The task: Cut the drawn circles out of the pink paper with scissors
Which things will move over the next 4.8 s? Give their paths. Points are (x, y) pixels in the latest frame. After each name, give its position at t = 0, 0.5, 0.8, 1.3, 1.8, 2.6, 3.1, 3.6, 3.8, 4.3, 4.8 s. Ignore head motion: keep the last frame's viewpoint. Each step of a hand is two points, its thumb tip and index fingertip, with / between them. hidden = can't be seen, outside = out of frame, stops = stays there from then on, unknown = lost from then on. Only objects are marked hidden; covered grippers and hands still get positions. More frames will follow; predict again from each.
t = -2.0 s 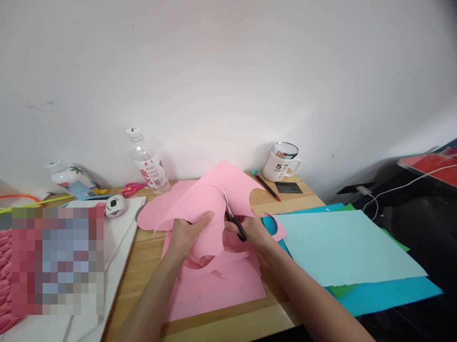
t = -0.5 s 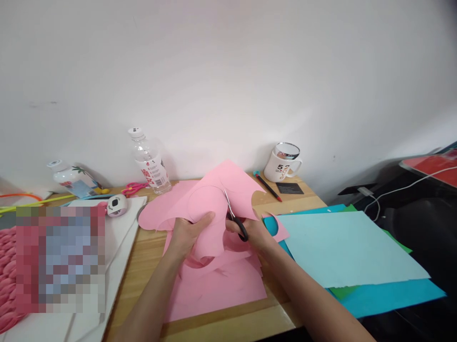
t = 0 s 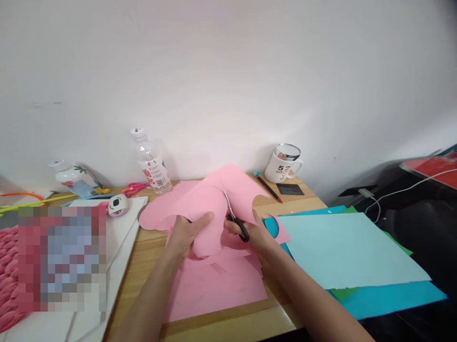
black-handled scissors: (234, 219) (235, 219) (244, 210) (241, 218) (220, 244) (222, 233) (225, 226) (230, 224) stops
pink paper sheet with drawn circle and cut edges: (217, 203) (217, 206) (228, 195) (240, 188) (193, 197) (201, 197) (208, 200) stops
left hand: (214, 213)/(213, 210) (209, 210)/(196, 226) (196, 209)/(190, 215) (227, 226)/(237, 218) (192, 200)/(197, 208) (195, 201)/(202, 221) (206, 207)/(215, 230) unknown

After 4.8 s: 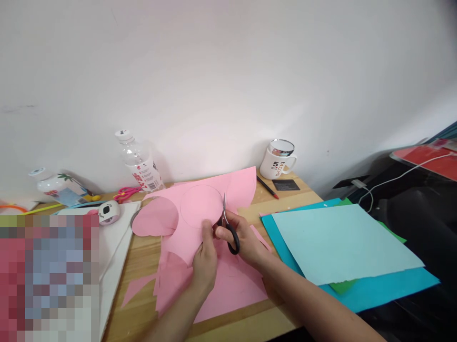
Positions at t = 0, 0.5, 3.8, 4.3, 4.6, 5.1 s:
black-handled scissors: (226, 225) (226, 224) (233, 216) stops
pink paper sheet with drawn circle and cut edges: (203, 204) (202, 205) (220, 200) (220, 198) (217, 198) (217, 195)
right hand: (215, 230)/(218, 231) (210, 229)/(220, 232) (222, 215)/(227, 224) (220, 215)/(226, 223) (221, 217)/(225, 225) (220, 221)/(227, 228)

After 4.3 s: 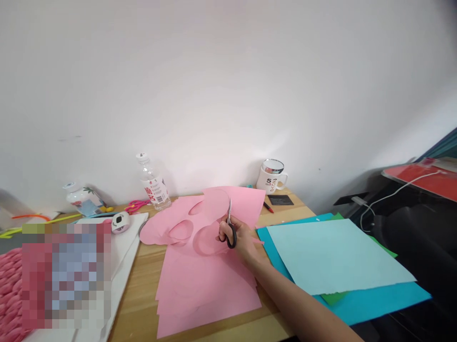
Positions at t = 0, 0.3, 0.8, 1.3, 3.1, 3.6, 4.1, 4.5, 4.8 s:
pink paper sheet with drawn circle and cut edges: (218, 209) (216, 209) (216, 206) (210, 204) (203, 215) stops
right hand: (219, 224)/(224, 231) (219, 225)/(223, 233) (218, 228)/(224, 234) (213, 234)/(220, 238) (213, 234)/(219, 237) (214, 234)/(220, 238) (210, 237)/(218, 240) (213, 235)/(219, 236) (212, 235)/(219, 236)

